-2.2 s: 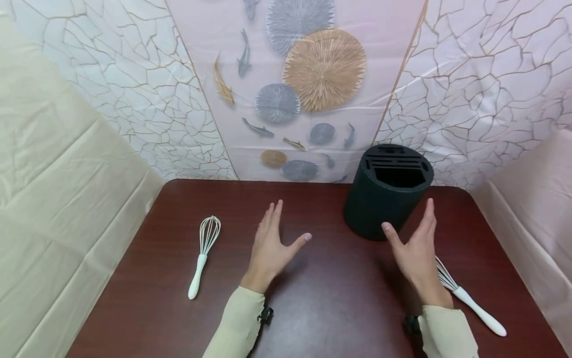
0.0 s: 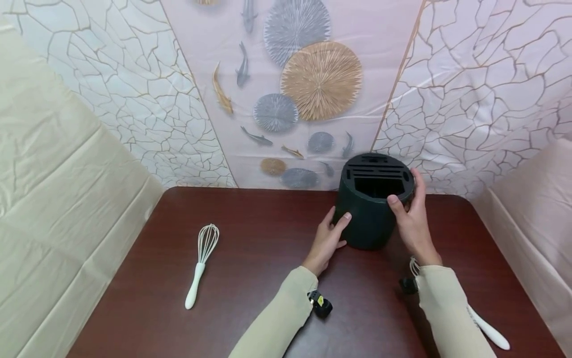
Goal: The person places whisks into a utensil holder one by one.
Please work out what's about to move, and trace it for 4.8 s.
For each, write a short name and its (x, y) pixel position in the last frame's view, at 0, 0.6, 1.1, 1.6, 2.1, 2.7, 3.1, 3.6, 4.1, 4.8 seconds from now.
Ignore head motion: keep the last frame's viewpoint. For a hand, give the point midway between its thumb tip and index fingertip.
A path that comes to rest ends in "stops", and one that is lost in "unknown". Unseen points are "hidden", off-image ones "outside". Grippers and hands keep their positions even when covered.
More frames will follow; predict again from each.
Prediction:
dark green cylindrical utensil holder: (373, 202) (347, 203) (326, 204) (320, 202) stops
left hand: (346, 209) (323, 211) (304, 210) (299, 209) (300, 192) (317, 183) stops
right hand: (405, 180) (377, 182) (354, 182) (347, 182) (348, 183) (350, 184) (360, 190) (389, 209) (443, 246) (468, 294)

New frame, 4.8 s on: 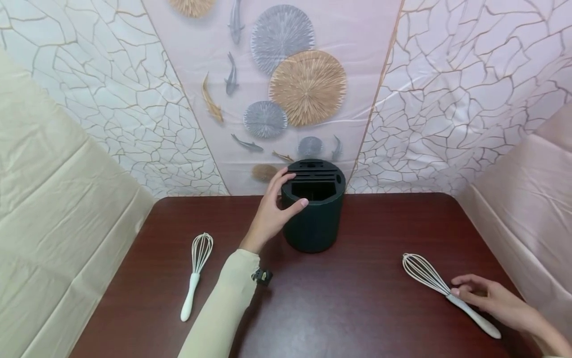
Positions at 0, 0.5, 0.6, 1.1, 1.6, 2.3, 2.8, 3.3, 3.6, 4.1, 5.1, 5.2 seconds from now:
white whisk: (447, 292) (438, 284) (440, 285) (428, 278) (418, 261) (404, 239) (393, 217) (387, 204) (382, 194) (375, 186) (360, 158) (358, 155)
right hand: (457, 287) (450, 291) (449, 291) (432, 281) (412, 265) (393, 240) (383, 218) (378, 203) (375, 195) (370, 184) (360, 155) (359, 151)

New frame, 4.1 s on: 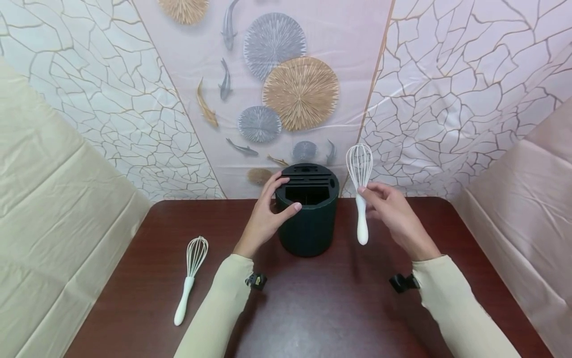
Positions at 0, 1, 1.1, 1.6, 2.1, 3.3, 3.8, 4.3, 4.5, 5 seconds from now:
white whisk: (360, 191) (350, 163) (348, 160) (343, 151) (337, 159) (326, 174) (325, 178) (322, 186) (321, 187) (319, 192)
right hand: (363, 188) (353, 159) (351, 155) (349, 145) (343, 153) (334, 164) (332, 168) (326, 174) (325, 177) (321, 185)

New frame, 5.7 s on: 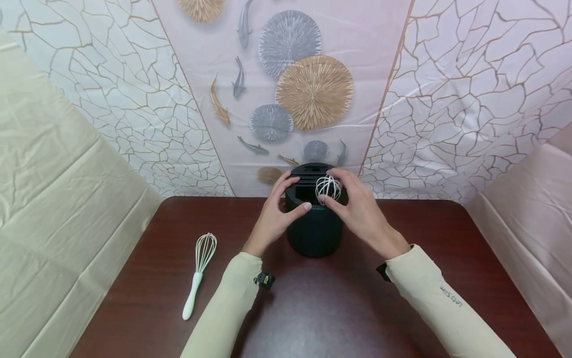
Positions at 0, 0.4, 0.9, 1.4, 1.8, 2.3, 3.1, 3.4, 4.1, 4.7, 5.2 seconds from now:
left hand: (310, 190) (310, 190) (311, 190) (310, 190) (310, 191) (310, 190) (287, 203) (257, 223) (203, 261) (204, 260) (209, 265)
right hand: (329, 185) (328, 184) (334, 185) (343, 179) (342, 186) (334, 190) stops

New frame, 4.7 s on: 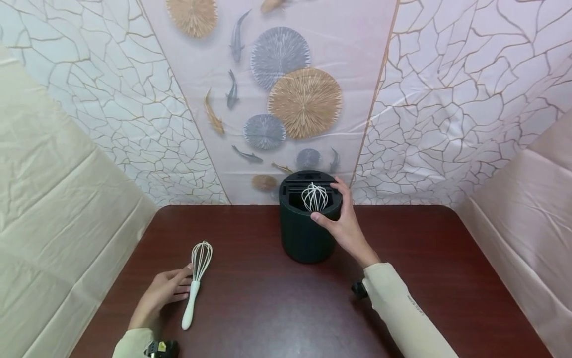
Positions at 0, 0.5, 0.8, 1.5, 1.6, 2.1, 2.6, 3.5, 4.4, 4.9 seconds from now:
white whisk: (196, 280) (195, 281) (198, 279) (215, 255) (218, 251) (244, 231) (265, 213) (276, 191) (281, 159) (289, 174)
left hand: (199, 267) (205, 272) (205, 270) (225, 245) (228, 241) (252, 223) (270, 207) (282, 182) (289, 150) (294, 163)

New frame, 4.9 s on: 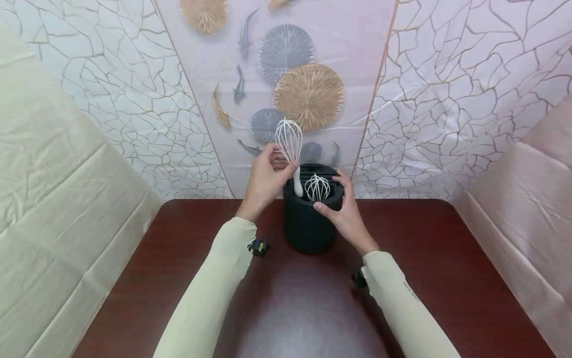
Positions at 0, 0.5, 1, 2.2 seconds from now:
white whisk: (295, 164) (295, 173) (298, 178) (302, 191)
left hand: (298, 156) (295, 157) (304, 165) (315, 184)

